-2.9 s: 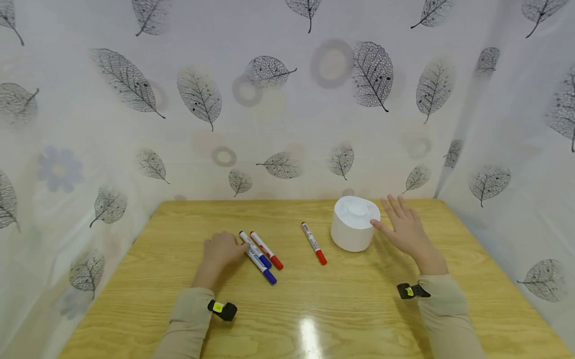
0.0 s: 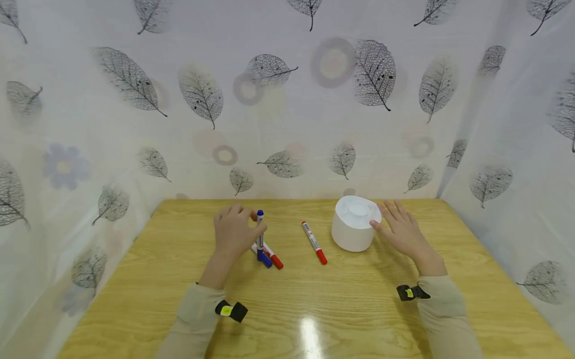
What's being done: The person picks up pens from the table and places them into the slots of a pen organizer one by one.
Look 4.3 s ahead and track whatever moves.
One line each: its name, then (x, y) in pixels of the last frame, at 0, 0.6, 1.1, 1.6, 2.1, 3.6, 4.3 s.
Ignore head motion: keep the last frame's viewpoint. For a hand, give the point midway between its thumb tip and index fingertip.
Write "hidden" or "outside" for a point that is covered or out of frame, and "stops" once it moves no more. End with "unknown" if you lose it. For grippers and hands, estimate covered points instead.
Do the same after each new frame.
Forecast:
blue-capped white marker: (261, 235) (284, 220) (301, 205) (319, 192) (331, 193) (342, 211) (342, 211)
left hand: (258, 223) (278, 207) (292, 193) (309, 182) (321, 186) (328, 204) (315, 221)

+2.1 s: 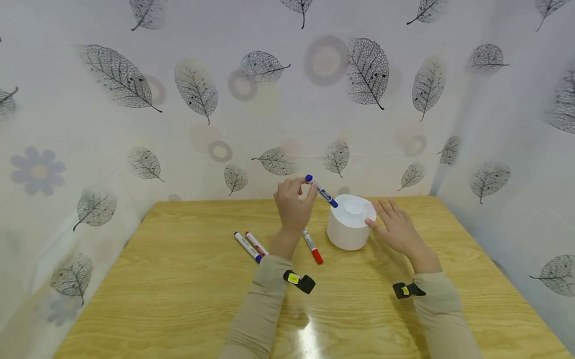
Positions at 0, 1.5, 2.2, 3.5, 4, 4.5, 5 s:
blue-capped white marker: (323, 191) (334, 210) stops
red-capped white marker: (311, 244) (311, 244) (311, 244) (304, 244) (305, 235) (310, 224) (315, 211)
left hand: (311, 184) (319, 202) (307, 219) (304, 234) (306, 223) (308, 213) (312, 202)

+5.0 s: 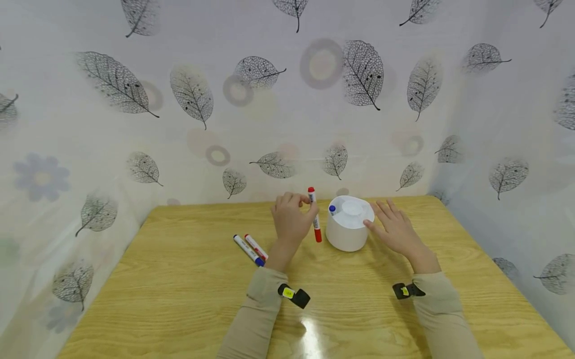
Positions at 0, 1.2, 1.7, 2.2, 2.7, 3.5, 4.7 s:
red-capped white marker: (314, 214) (334, 210) (339, 213) stops
left hand: (311, 205) (328, 204) (334, 208) (322, 200) (290, 192) (239, 204) (236, 237)

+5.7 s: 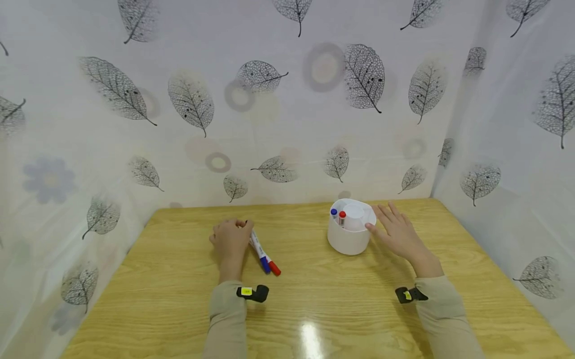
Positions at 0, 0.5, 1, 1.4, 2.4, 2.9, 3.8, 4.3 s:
blue-capped white marker: (258, 248) (271, 241) (295, 225) (310, 217) (331, 184) (344, 186) (344, 197) (344, 197)
left hand: (247, 225) (265, 217) (285, 209) (298, 200) (321, 167) (336, 170) (341, 178) (326, 188)

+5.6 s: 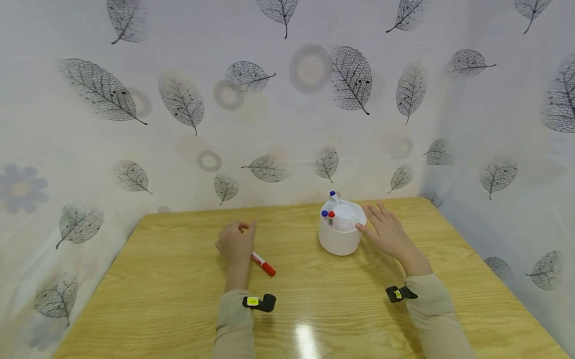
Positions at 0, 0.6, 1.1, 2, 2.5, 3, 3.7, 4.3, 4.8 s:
red-capped white marker: (257, 259) (257, 259) (252, 255) (258, 257) (275, 252) (299, 246) (323, 230) (336, 206) (343, 202)
left hand: (250, 226) (241, 240) (241, 245) (259, 233) (279, 229) (296, 225) (315, 213) (332, 200) (342, 196)

